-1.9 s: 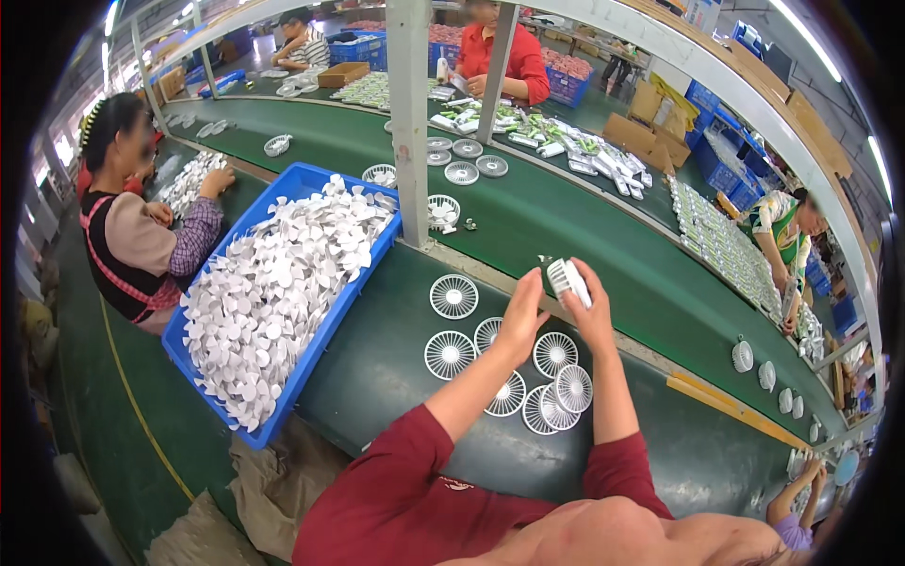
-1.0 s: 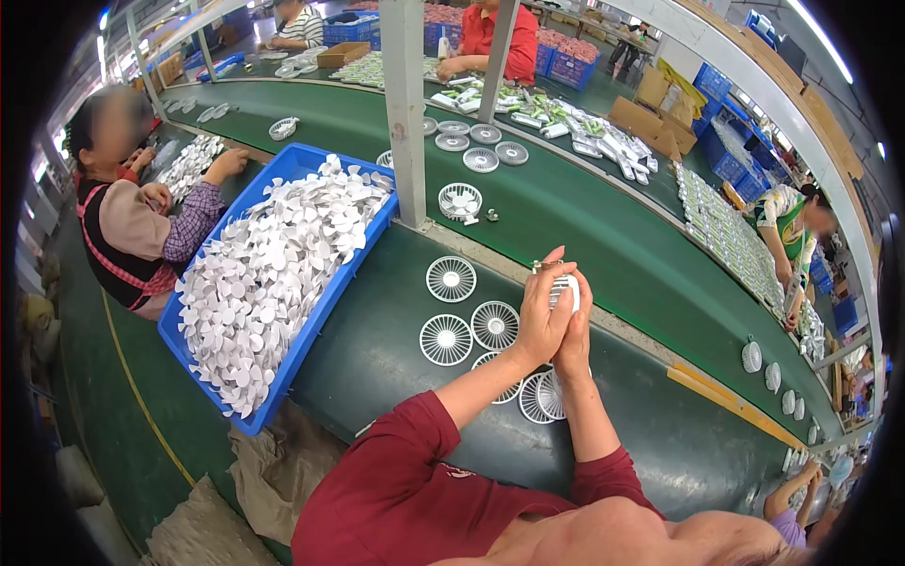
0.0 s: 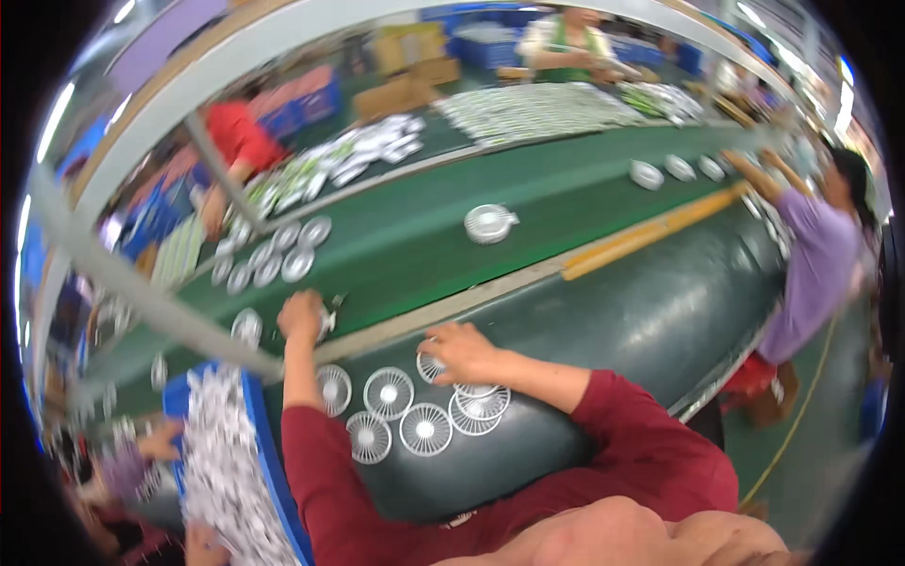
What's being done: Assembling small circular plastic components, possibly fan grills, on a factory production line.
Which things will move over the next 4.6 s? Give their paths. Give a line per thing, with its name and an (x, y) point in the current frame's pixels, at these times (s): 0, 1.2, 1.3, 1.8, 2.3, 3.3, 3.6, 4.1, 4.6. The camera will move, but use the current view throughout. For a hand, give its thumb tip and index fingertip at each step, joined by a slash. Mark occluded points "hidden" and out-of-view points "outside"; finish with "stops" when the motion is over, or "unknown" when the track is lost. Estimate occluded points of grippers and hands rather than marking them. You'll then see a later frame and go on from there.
white fan head: (317, 323) (447, 335) (439, 339) (439, 342) (391, 335) (495, 230) stops
white fan head: (247, 328) (247, 328) (247, 328) (247, 328) (247, 328) (319, 320) (310, 327) (296, 324) (356, 324)
round white fan grill: (436, 364) (422, 329) (413, 333) (405, 339) (411, 320) hidden hidden hidden hidden
round white fan grill: hidden hidden hidden hidden (353, 218) (353, 218) (378, 255) (361, 307) (285, 364)
left hand: (306, 300)/(307, 302) (378, 316)/(402, 298) (371, 318)/(393, 298) (362, 324)/(365, 302) (382, 323)/(371, 304) (311, 306)/(312, 302) (287, 325)/(284, 323) (278, 328)/(279, 322) (334, 313)/(347, 297)
right hand: (433, 385)/(416, 351) (409, 336)/(398, 298) (403, 358)/(387, 307) (404, 376)/(389, 298) (411, 338)/(394, 298) (423, 258)/(415, 230) (388, 233)/(388, 205) (393, 286)/(394, 274) (374, 321)/(378, 305)

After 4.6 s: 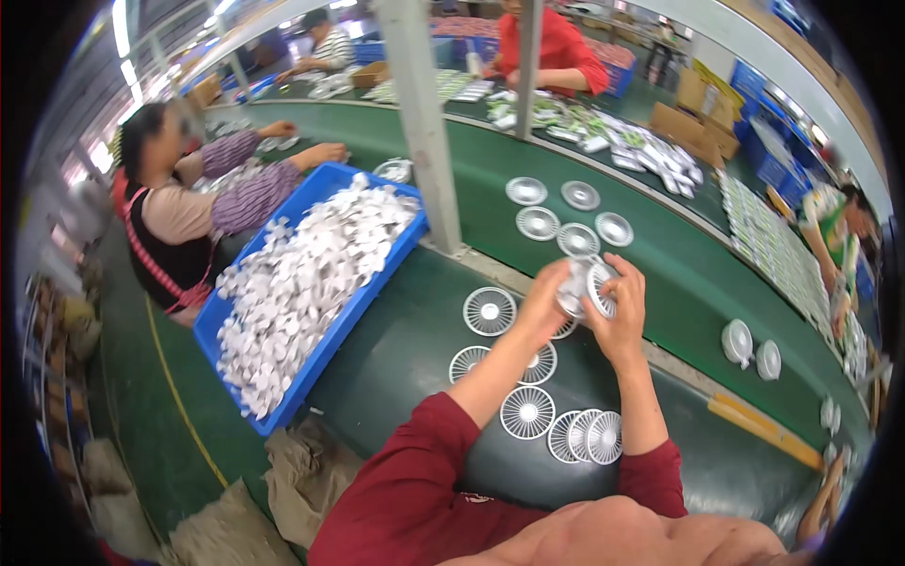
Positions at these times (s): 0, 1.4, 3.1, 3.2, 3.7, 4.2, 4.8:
white fan head: (575, 287) (594, 302) (750, 324) stops
white fan head: (393, 171) (393, 171) (393, 171) (393, 171) (393, 171) (496, 211) (614, 323)
round white fan grill: (526, 190) (526, 190) (619, 249) (609, 264) (552, 400) stops
round white fan grill: (537, 222) (537, 222) (612, 285) (591, 296) (573, 378) stops
round white fan grill: (580, 194) (580, 194) (650, 266) (639, 290) (622, 411) stops
round white fan grill: (577, 241) (577, 241) (649, 307) (642, 315) (623, 398) stops
round white fan grill: (614, 228) (614, 228) (614, 228) (614, 228) (704, 316) (698, 325) (644, 343)
left hand: (562, 261)/(579, 259) (580, 288)/(581, 271) (604, 281)/(603, 255) (601, 286)/(598, 269) (604, 277)/(602, 271) (483, 202)/(476, 195) (578, 285)/(577, 281)
right hand: (589, 299)/(608, 293) (602, 322)/(600, 272) (644, 289)/(657, 280) (643, 310)/(656, 305) (681, 327)/(699, 306) (678, 331)/(693, 316) (626, 344)/(631, 331)

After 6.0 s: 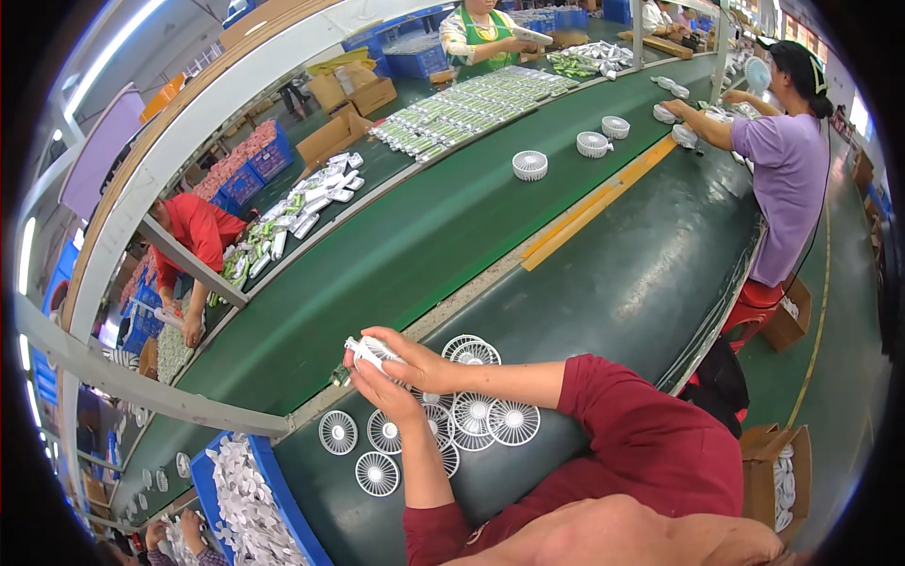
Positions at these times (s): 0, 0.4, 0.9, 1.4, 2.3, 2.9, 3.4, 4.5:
white fan head: (371, 354) (456, 236) (538, 213) stops
round white fan grill: (370, 385) (370, 385) (370, 385) (391, 372) (406, 356) stops
round white fan grill: (338, 432) (338, 432) (349, 422) (388, 389) (404, 357) stops
round white fan grill: (376, 473) (376, 473) (376, 473) (376, 473) (378, 472) (380, 411) (379, 408) (372, 416)
left hand: (355, 364)/(356, 343) (342, 386)/(321, 374) (355, 426)/(320, 416) (394, 402)/(378, 384) (387, 456)/(339, 447) (364, 390)/(361, 388) (369, 390)/(368, 389) (296, 364)/(272, 363)
right hand: (382, 367)/(364, 329) (446, 264)/(448, 235) (410, 368)/(391, 344) (402, 369)/(385, 346) (411, 371)/(403, 349) (412, 371)/(398, 346) (416, 370)/(400, 346) (420, 373)/(402, 349)

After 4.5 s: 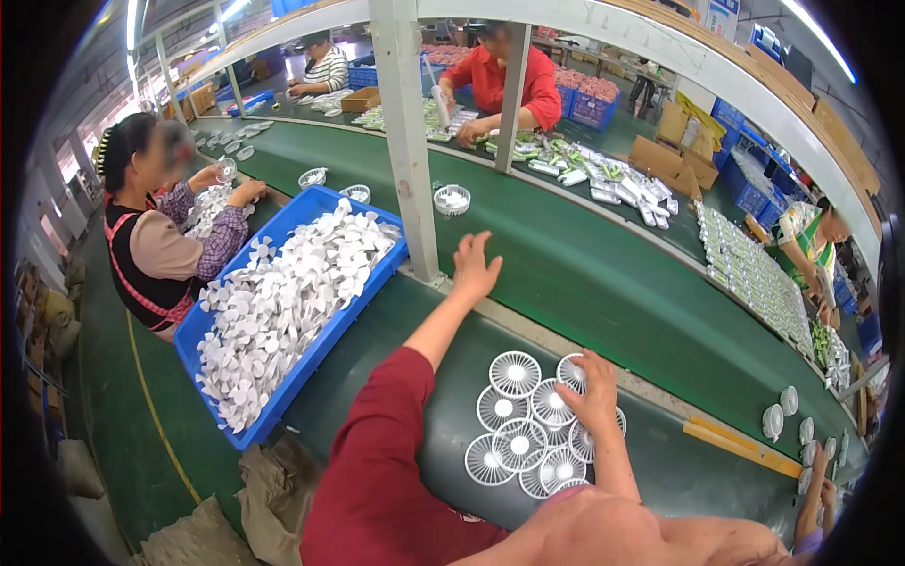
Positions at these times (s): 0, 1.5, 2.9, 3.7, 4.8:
white fan head: (451, 200) (587, 365) (733, 388) stops
white fan head: (355, 194) (355, 194) (355, 194) (355, 194) (519, 286)
round white fan grill: (575, 374) hidden (553, 395) stops
round white fan grill: (591, 434) (591, 434) (591, 434) (631, 387) (620, 383)
left hand: (496, 259)/(483, 234) (566, 323)/(583, 327) (574, 339)/(575, 316) (564, 333)/(564, 312) (504, 267)/(498, 264)
right hand: (559, 388)/(576, 362) (554, 377)/(584, 331) (619, 393)/(636, 367) (624, 390)/(638, 384) (600, 396)/(619, 385)

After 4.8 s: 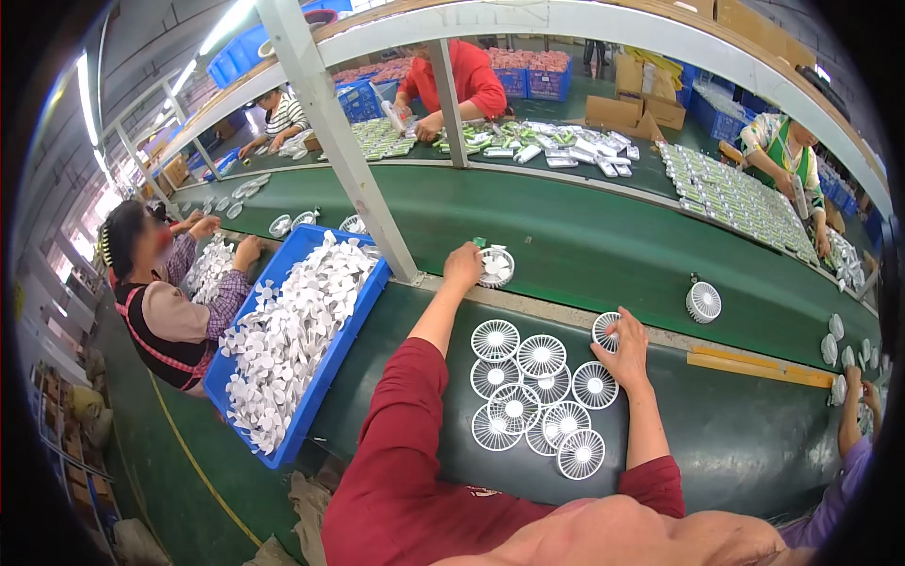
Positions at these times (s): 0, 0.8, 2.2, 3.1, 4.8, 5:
white fan head: (493, 266) (581, 328) (725, 305) stops
white fan head: (355, 225) (355, 225) (412, 224) (531, 264) (654, 287) (654, 287)
round white fan grill: (611, 331) (581, 331) hidden hidden hidden hidden
round white fan grill: (594, 385) (594, 385) (614, 380) (616, 319) hidden hidden
left hand: (482, 253)/(476, 252) (558, 303)/(574, 302) (423, 230)/(417, 225) (513, 256)/(510, 257) (534, 302)/(525, 284) (525, 297)/(517, 281)
right hand: (597, 349)/(612, 334) (560, 350)/(582, 304) (602, 369)/(616, 358) (603, 339)/(618, 303) (552, 340)/(553, 310) (533, 362)/(534, 330)

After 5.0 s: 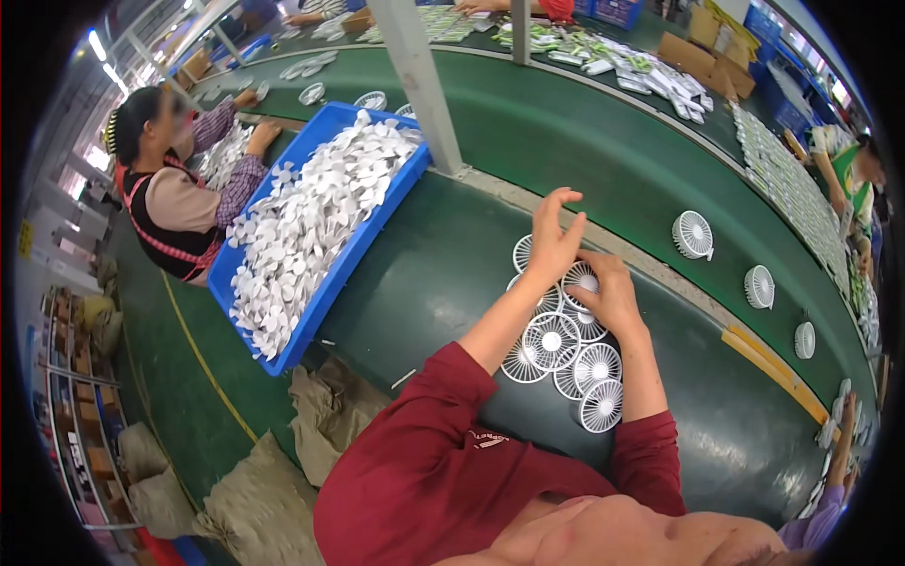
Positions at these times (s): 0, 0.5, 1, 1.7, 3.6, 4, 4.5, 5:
white fan head: (407, 112) (472, 123) (492, 136) (618, 233) (743, 259) stops
white fan head: (371, 102) (371, 102) (371, 102) (371, 102) (371, 102) (371, 102) (371, 102) (511, 128)
round white fan grill: (581, 284) (591, 284) (581, 283) (629, 246) hidden hidden hidden hidden
round white fan grill: (532, 255) (532, 255) (532, 255) (532, 255) (518, 252) (526, 270) (580, 266) (609, 266)
left hand: (577, 218)/(571, 198) (497, 133)/(485, 112) (476, 119)/(475, 112) (584, 196)/(593, 201) (537, 220)/(540, 206) (540, 256)/(540, 227) (563, 219)/(562, 197) (521, 147)/(511, 130)
right hand: (570, 291)/(579, 256) (569, 311)/(577, 263) (561, 312)/(570, 262) (592, 263)/(628, 219) (610, 246)/(623, 225) (560, 296)/(574, 246) (572, 291)/(590, 239) (587, 284)/(601, 242)

